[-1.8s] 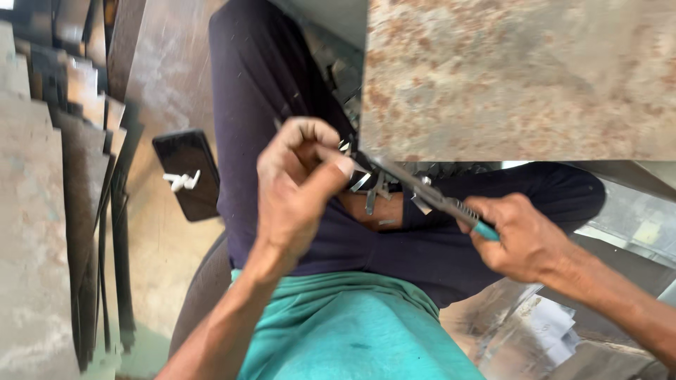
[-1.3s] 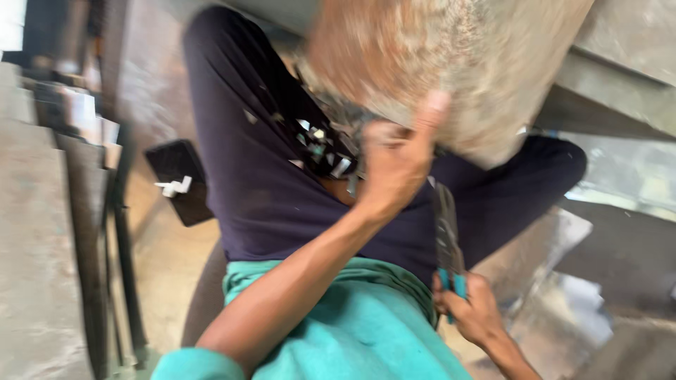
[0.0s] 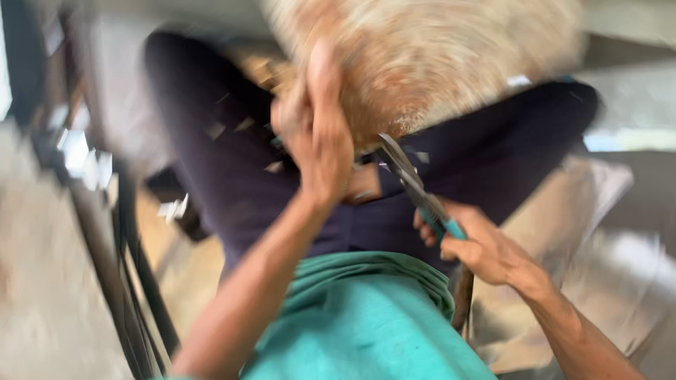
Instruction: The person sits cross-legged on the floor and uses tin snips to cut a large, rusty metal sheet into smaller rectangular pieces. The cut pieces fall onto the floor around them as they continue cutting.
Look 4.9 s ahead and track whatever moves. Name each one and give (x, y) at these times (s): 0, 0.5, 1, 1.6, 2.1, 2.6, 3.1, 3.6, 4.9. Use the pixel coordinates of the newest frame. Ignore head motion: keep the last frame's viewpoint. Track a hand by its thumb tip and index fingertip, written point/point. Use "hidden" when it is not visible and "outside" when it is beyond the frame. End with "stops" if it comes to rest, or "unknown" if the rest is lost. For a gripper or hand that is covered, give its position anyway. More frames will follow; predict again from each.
tin snips with teal handles: (420, 194) (412, 193) (411, 191) (413, 203) (357, 177) (379, 175) (412, 191) (410, 170) (407, 168)
heavily rusted metal sheet: (423, 58) (338, 59) (343, 69) (353, 53) (368, 43) (386, 44) (323, 29) (343, 33) (251, 92)
left hand: (326, 42)/(329, 58) (423, 117)/(419, 103) (421, 121)/(418, 108) (304, 113)/(295, 84) (305, 146)/(271, 78) (305, 132)/(296, 99) (411, 111)/(408, 103) (430, 114)/(429, 105) (12, 140)/(69, 136)
right hand: (435, 238)/(416, 221) (398, 254)/(384, 231) (397, 251)/(386, 236) (424, 264)/(396, 228) (373, 242)/(347, 199) (405, 233)/(394, 223) (395, 247)/(378, 209) (385, 223)/(373, 203) (406, 225)/(395, 215)

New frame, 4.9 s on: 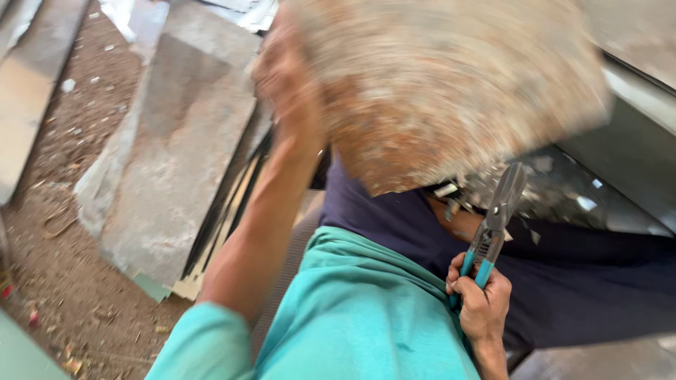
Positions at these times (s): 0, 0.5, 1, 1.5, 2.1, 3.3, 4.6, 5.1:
tin snips with teal handles: (493, 230) (468, 225) (508, 263) (465, 228) (467, 232) (486, 250) (494, 253) (463, 230)
heavily rusted metal sheet: (444, 84) (204, 150) stops
grey metal sheet with an orange streak: (636, 37) (636, 37) outside (626, 155) (605, 171) (422, 102) (442, 122) (475, 96)
left hand: (287, 18)/(305, 40) (264, 99)/(277, 120) (525, 19)/(522, 11) (464, 148)/(472, 124) (508, 88)/(472, 125) (519, 172)/(510, 169) (536, 203)/(536, 203) (419, 116)/(414, 99)
right hand: (461, 276)/(454, 263) (457, 272)/(447, 262) (466, 298)/(462, 284) (441, 281)/(433, 255) (447, 279)/(440, 277) (466, 291)/(469, 282) (445, 290)/(440, 272) (460, 292)/(448, 256)

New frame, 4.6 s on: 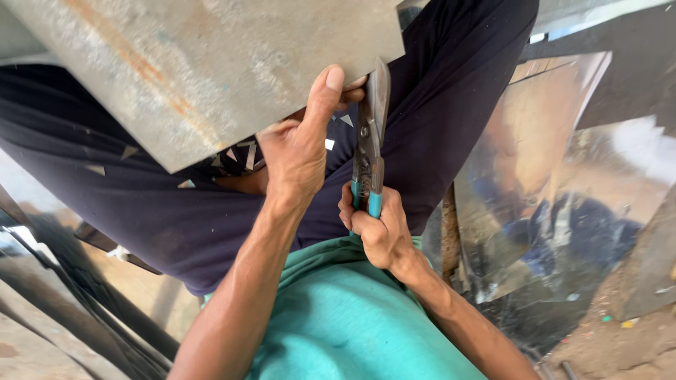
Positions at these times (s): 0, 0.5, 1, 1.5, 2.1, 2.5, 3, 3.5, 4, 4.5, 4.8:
tin snips with teal handles: (370, 146) (320, 163) (258, 150) (404, 152) (309, 154) (325, 144) (397, 176) (323, 143) (265, 139) (350, 125) (374, 145)
grey metal sheet with an orange streak: (211, 63) (106, 46) (64, 58) (197, 13) outside outside outside outside outside outside outside
left hand: (340, 85)/(347, 76) (124, 137)/(101, 121) (123, 167)/(69, 120) (239, 129)/(222, 100) (206, 120)/(200, 96) (213, 115)/(187, 109) (374, 51)/(373, 40) outside (126, 151)/(106, 150) outside (258, 19)/(274, 77)
right hand: (360, 222)/(345, 209) (362, 225)/(334, 195) (297, 196)/(283, 181) (428, 208)/(409, 187) (340, 223)/(319, 192) (360, 194)/(358, 196) (391, 213)/(389, 210) (364, 194)/(346, 180) (311, 179)/(291, 164) (399, 172)/(399, 168) (395, 194)/(387, 195)

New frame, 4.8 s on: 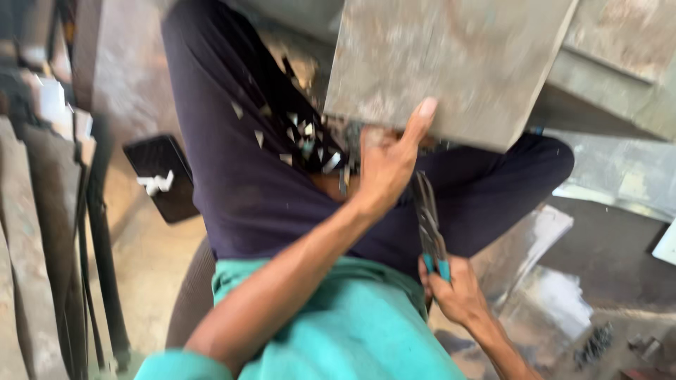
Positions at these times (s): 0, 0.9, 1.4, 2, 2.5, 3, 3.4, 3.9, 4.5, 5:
tin snips with teal handles: (430, 230) (413, 200) (440, 225) (427, 211) (405, 221) (398, 204) (414, 216) (425, 219) (426, 215) (448, 235)
grey metal sheet with an orange streak: (449, 65) (465, 108) (367, 79) (368, 102) (396, 106) (381, 97) (383, 87) (371, 65) (381, 50) (380, 14)
left hand: (425, 116)/(403, 153) (366, 110)/(366, 112) (430, 143)/(426, 146) (448, 148)/(445, 141) (361, 174)/(353, 132) (352, 166)/(334, 113) (337, 151)/(341, 143) (447, 155)/(443, 155) (445, 138)/(434, 130) (463, 182)/(449, 164)
right hand: (434, 277)/(425, 275) (428, 249)/(420, 247) (418, 282)/(405, 254) (410, 264)/(400, 255) (419, 281)/(391, 236) (414, 258)/(397, 233) (434, 261)/(431, 259) (399, 262)/(392, 225) (426, 264)/(432, 254) (426, 279)/(416, 270)

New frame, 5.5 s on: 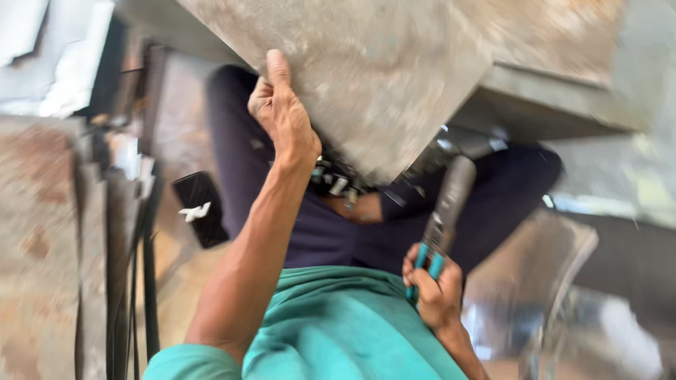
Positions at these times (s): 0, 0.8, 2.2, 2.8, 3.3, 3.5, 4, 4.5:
tin snips with teal handles: (439, 227) (401, 216) (389, 190) (430, 258) (396, 205) (404, 199) (429, 224) (416, 221)
grey metal sheet with an orange streak: (359, 69) (99, 228) stops
creased metal sheet with rust patches: (549, 37) (549, 37) (366, 75) (396, 101) (399, 103) (407, 98) (374, 91) (348, 113)
left hand: (273, 60)/(294, 84) (201, 36)/(204, 22) (279, 168)/(261, 165) (405, 150)/(392, 176) (338, 146)/(344, 141) (339, 151)/(344, 146) (363, 109)/(362, 148) (414, 163)/(408, 162)
right hand: (418, 277)/(411, 264) (402, 267)/(392, 259) (430, 217)/(430, 216) (439, 305)/(431, 303) (412, 258)/(397, 240) (423, 247)/(415, 236) (430, 270)/(417, 251) (405, 269)/(397, 258)

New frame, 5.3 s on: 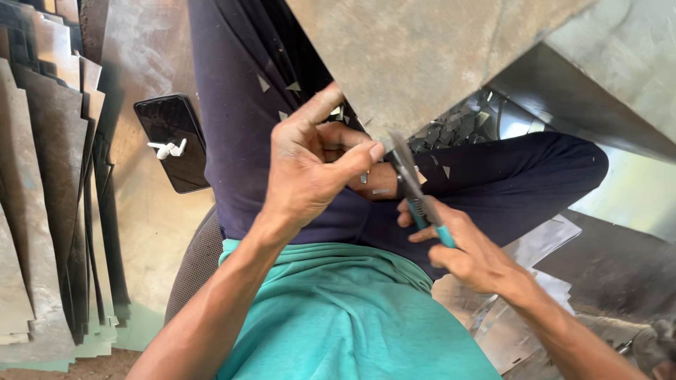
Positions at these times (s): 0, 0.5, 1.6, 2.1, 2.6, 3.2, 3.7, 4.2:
tin snips with teal handles: (415, 192) (417, 184) (430, 206) (437, 217) (423, 209) (404, 180) (402, 174) (408, 178)
creased metal sheet with rust patches: (423, 55) (423, 56) (393, 50) (404, 11) outside (543, 7) (491, 21) (485, 29)
left hand: (370, 150)/(347, 83) (362, 145)/(353, 100) (466, 155)/(462, 147) (453, 153)/(442, 144) (480, 140)/(467, 129) (360, 99)/(362, 71) (359, 103)/(361, 69) (347, 15)/(352, 74)
right hand: (437, 258)/(400, 207) (436, 235)/(434, 235) (405, 250)/(395, 236) (430, 254)/(426, 250) (417, 249)/(415, 244) (406, 242)/(385, 213) (403, 234)/(390, 210) (425, 223)/(422, 219)

